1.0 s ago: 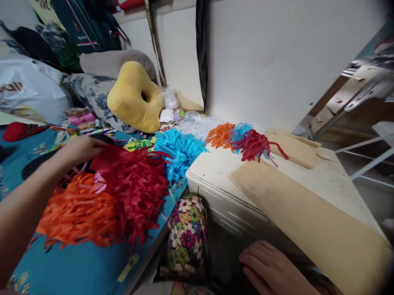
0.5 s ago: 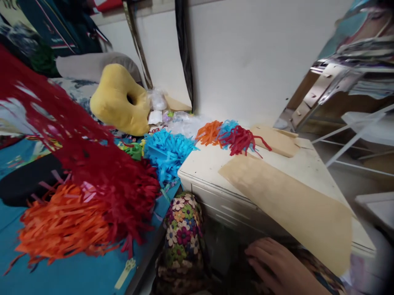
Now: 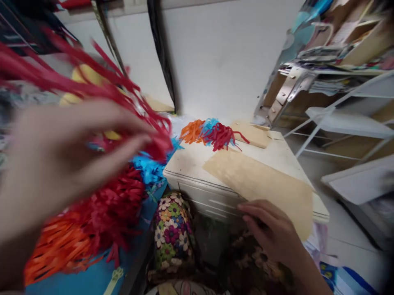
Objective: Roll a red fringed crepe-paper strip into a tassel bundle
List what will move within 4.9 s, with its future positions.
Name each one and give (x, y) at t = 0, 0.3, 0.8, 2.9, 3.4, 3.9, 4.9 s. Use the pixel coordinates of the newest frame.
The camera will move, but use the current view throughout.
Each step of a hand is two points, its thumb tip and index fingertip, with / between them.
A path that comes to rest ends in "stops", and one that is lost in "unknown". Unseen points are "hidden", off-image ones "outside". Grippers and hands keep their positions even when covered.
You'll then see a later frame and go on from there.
red fringed crepe-paper strip: (148, 135) (224, 214) (245, 217) (241, 238) (251, 213) (246, 184) (233, 181)
left hand: (162, 159)/(165, 155) (226, 199)/(229, 201) (244, 204)/(238, 204) (217, 195)/(244, 202) (213, 237)/(215, 238) (209, 174)/(206, 172) (221, 190)/(229, 184)
right hand: (246, 220)/(239, 216) (244, 219)/(244, 207) (256, 203)/(254, 204) (266, 261)/(262, 262) (299, 224)/(303, 230) (315, 213)/(311, 209) (239, 201)/(236, 188)

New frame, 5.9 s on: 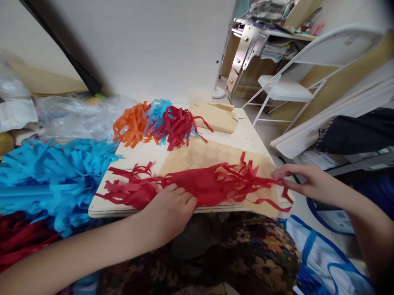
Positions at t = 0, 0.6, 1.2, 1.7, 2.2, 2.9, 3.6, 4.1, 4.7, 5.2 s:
left hand: (189, 205)/(189, 210) (197, 194)/(192, 204) (188, 178)/(179, 189) (189, 178)/(181, 190) (188, 177)/(177, 186) (186, 175)/(172, 182) (185, 176)/(176, 183) (182, 182)/(182, 184) (178, 188)/(180, 186) (202, 211)/(209, 195)
right hand: (283, 180)/(276, 178) (201, 197)/(200, 193) (265, 190)/(258, 192) (212, 177)/(216, 179) (210, 179)/(214, 182) (209, 180)/(216, 182) (216, 178)/(218, 182) (209, 186)/(202, 176) (165, 228)/(183, 183) (191, 224)/(207, 183)

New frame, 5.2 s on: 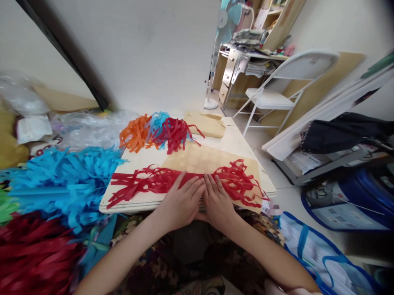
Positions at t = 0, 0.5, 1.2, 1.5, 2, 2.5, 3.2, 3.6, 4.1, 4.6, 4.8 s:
red fringed crepe-paper strip: (194, 179) (187, 192) (193, 188) (193, 188) (187, 185) (190, 188) (190, 191) (190, 190) (194, 190) stops
left hand: (197, 201)/(202, 188) (180, 205)/(184, 200) (180, 185)/(176, 190) (180, 182)/(172, 189) (181, 187)/(185, 185) (188, 200)/(190, 194) (186, 195)/(182, 194) (186, 194)/(177, 192) (186, 187)/(177, 188) (182, 185)/(174, 187) (183, 183)/(178, 186)
right hand: (189, 216)/(201, 180) (195, 204)/(196, 187) (207, 185)/(210, 190) (207, 184)/(213, 189) (188, 201)/(184, 186) (202, 202)/(195, 189) (197, 193)/(197, 194) (197, 192)/(199, 193) (206, 188)/(210, 190) (207, 185)/(213, 188) (208, 184)/(209, 185)

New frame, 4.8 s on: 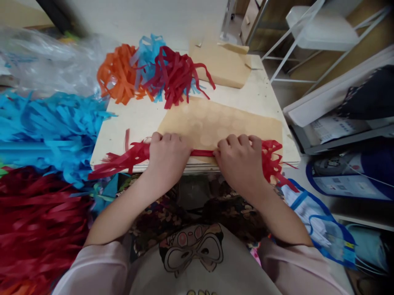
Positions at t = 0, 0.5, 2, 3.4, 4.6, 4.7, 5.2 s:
red fringed crepe-paper strip: (202, 153) (198, 151) (193, 159) (203, 156) stops
left hand: (187, 145)/(181, 149) (197, 168)/(196, 151) (183, 160)/(183, 162) (188, 155)/(180, 155) (189, 149)/(177, 155) (189, 148)/(181, 153) (189, 161)/(196, 157)
right hand: (218, 149)/(219, 149) (206, 163)/(199, 148) (200, 158)/(202, 161) (221, 156)/(224, 160) (221, 153)/(229, 153) (224, 151)/(229, 153) (220, 159)/(218, 158)

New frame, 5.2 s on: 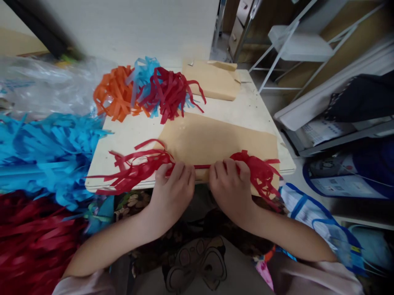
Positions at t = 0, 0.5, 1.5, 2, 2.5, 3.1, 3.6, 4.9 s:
red fringed crepe-paper strip: (201, 166) (199, 167) (207, 172) (226, 214) (208, 253) (211, 237) (210, 231) (211, 213)
left hand: (186, 176)/(194, 171) (189, 183)/(196, 169) (199, 177)/(194, 181) (194, 220)/(210, 205) (193, 250)/(214, 271) (212, 225)/(212, 210) (211, 218)/(209, 213) (205, 216)/(201, 219)
right hand: (218, 172)/(215, 171) (209, 180)/(198, 164) (221, 164)/(221, 168) (246, 221)/(237, 217) (223, 245)/(224, 253) (214, 215)/(214, 214) (212, 214)/(211, 215) (215, 214)/(215, 220)

